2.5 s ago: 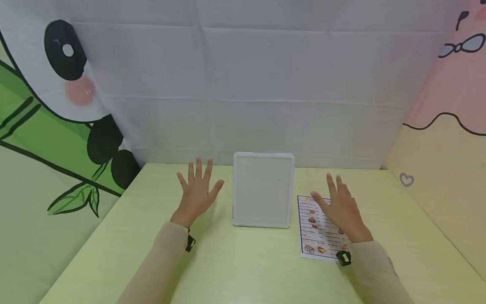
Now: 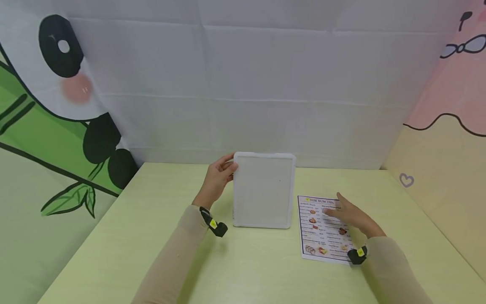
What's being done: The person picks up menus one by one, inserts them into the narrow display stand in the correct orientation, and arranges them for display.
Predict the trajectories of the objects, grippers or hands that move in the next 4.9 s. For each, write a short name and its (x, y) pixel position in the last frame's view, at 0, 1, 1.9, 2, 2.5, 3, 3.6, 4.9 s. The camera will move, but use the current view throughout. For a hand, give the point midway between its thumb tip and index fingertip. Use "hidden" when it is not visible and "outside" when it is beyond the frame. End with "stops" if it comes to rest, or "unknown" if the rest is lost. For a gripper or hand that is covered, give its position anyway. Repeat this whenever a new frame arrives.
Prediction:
right hand: (323, 201) (315, 217) (313, 214) (314, 214) (316, 213) (318, 212) (325, 210) (326, 211)

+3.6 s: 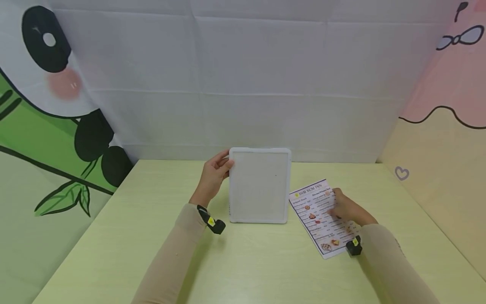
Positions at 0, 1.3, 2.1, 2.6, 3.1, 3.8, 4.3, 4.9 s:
dim sum menu sheet: (323, 217) (325, 221) (328, 220) (328, 213) (327, 207) (329, 198) (328, 190) (326, 183)
right hand: (321, 200) (323, 202) (328, 195) (331, 189) (331, 184) (335, 177) (336, 173) (336, 169)

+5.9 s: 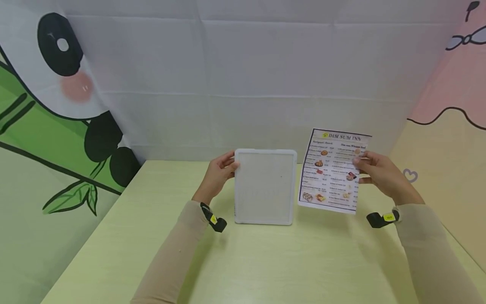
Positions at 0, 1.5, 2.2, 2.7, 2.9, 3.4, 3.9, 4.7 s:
dim sum menu sheet: (333, 171) (316, 160) (306, 156) (299, 151) (297, 151) (295, 146) (290, 140) (284, 131)
right hand: (343, 157) (325, 144) (316, 142) (309, 142) (308, 141) (305, 138) (301, 134) (294, 128)

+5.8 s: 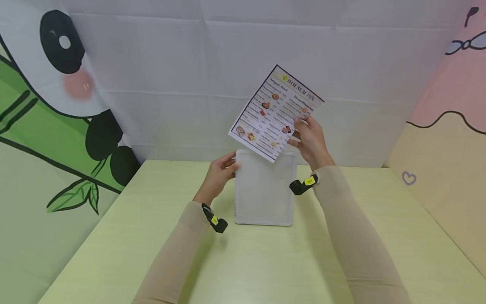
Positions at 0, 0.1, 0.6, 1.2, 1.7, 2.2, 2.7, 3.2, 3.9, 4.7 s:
dim sum menu sheet: (275, 114) (274, 112) (274, 106) (277, 99) (279, 101) (279, 104) (277, 109) (276, 113) (276, 119) (276, 122)
right hand: (285, 114) (284, 113) (285, 108) (288, 104) (290, 103) (288, 106) (287, 111) (287, 113) (286, 118) (287, 121)

